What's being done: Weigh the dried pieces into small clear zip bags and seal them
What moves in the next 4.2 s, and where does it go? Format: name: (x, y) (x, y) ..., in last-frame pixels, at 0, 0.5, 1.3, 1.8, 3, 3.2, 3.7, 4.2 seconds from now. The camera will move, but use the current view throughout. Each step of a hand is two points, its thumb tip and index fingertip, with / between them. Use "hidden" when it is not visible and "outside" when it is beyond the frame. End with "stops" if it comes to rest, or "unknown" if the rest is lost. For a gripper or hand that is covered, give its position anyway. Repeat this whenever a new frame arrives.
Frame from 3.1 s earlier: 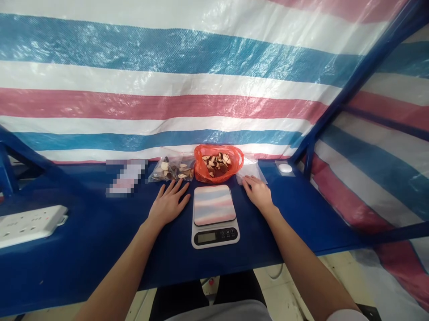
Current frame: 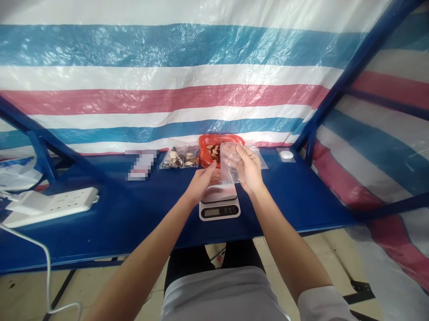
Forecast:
small clear zip bag: (230, 162) (229, 169) (221, 168) (209, 159) (199, 165) (203, 171) (197, 163) (190, 166)
left hand: (218, 160)/(224, 172) (214, 161)/(219, 163) (212, 165)/(213, 161) (202, 152)/(203, 149) (201, 151)/(201, 164) (203, 158)/(202, 165) (197, 157)/(195, 162) (192, 158)/(189, 165)
right hand: (235, 144)/(229, 148) (233, 151)/(228, 153) (237, 153)/(232, 157) (236, 148)/(232, 150) (207, 162)/(205, 162) (207, 166)/(203, 168) (198, 157)/(197, 159) (190, 157)/(185, 164)

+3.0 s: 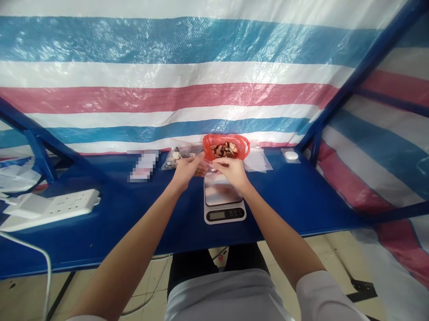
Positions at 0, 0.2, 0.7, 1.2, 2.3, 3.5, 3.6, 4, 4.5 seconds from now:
small clear zip bag: (204, 167) (208, 173) (203, 165) (196, 168) (204, 168) (215, 161) (216, 160) (215, 163) (211, 159)
left hand: (206, 152)/(206, 166) (208, 159)/(206, 167) (202, 159)/(200, 163) (198, 159)/(195, 167) (195, 167)/(190, 171) (217, 172)/(214, 145) (218, 171)/(215, 145) (220, 170)/(217, 144) (203, 170)/(208, 145)
right hand: (213, 164)/(210, 164) (212, 168)/(208, 169) (203, 158)/(202, 160) (196, 159)/(190, 165) (207, 163)/(209, 165) (221, 154)/(219, 152) (222, 153)/(219, 150) (216, 161)/(215, 164) (213, 153)/(213, 152)

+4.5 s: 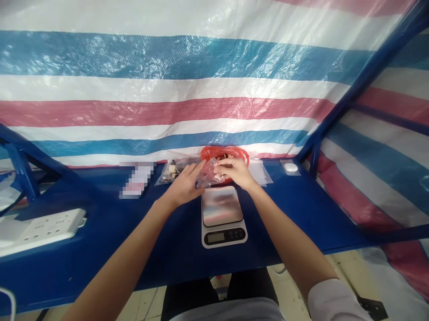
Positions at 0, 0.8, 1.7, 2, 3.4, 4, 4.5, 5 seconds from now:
small clear zip bag: (210, 175) (210, 184) (211, 178) (209, 178) (205, 180) stops
dark brown dried piece: hidden hidden hidden hidden (224, 169) (209, 172) stops
left hand: (201, 186)/(206, 160) (214, 197)/(212, 169) (219, 183)/(214, 166) (215, 182)/(211, 165) (213, 182)/(207, 167) (214, 183)/(208, 167) stops
right hand: (212, 169)/(213, 168) (215, 179)/(215, 180) (220, 167)/(217, 166) (225, 166)/(222, 165) (221, 174)/(218, 172) (212, 175)/(208, 174) (211, 179)/(211, 182) (211, 178)/(213, 182)

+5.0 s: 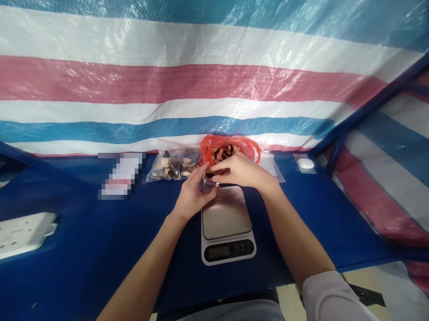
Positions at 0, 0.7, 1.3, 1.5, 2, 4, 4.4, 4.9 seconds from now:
small clear zip bag: (209, 182) (210, 184) (204, 183) (204, 179) (204, 179) (201, 183) (200, 178) (197, 177)
left hand: (216, 187)/(211, 162) (217, 190)/(214, 166) (213, 185)/(206, 162) (212, 183)/(202, 160) (212, 184)/(203, 160) (214, 186)/(200, 159) (209, 183)/(197, 159) (206, 181)/(194, 158)

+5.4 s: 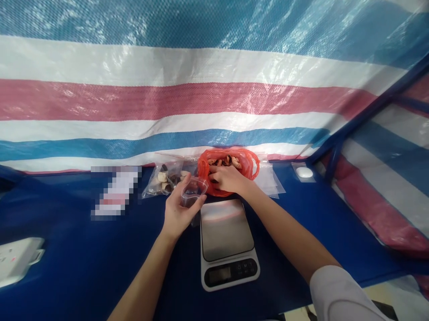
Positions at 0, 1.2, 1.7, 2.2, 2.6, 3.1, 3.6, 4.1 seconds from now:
small clear zip bag: (194, 192) (200, 193) (202, 198) (200, 195) stops
left hand: (203, 196)/(191, 173) (210, 198)/(199, 174) (215, 204)/(206, 178) (211, 200)/(199, 174) (209, 199)/(197, 173) (207, 198)/(196, 173) (209, 198)/(197, 173) (211, 200)/(200, 175)
right hand: (213, 183)/(210, 184) (218, 175)/(218, 174) (209, 195)/(207, 204) (215, 185)/(207, 187) (221, 183)/(218, 184) (218, 188)/(214, 188) (219, 183)/(213, 185) (219, 176)/(213, 175)

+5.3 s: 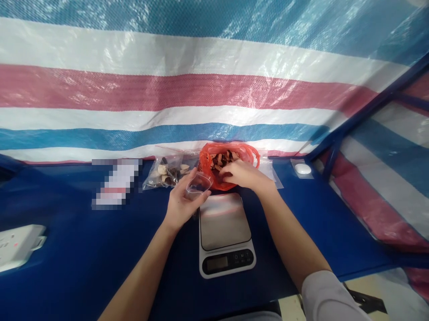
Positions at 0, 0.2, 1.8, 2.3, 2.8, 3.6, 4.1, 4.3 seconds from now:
small clear zip bag: (198, 186) (198, 186) (200, 190) (197, 192) (197, 192) (203, 204) (207, 206) (213, 196)
left hand: (209, 192)/(198, 167) (208, 192)/(198, 167) (213, 196)/(205, 170) (210, 195)/(204, 171) (210, 194)/(201, 169) (203, 196)/(201, 193) unknown

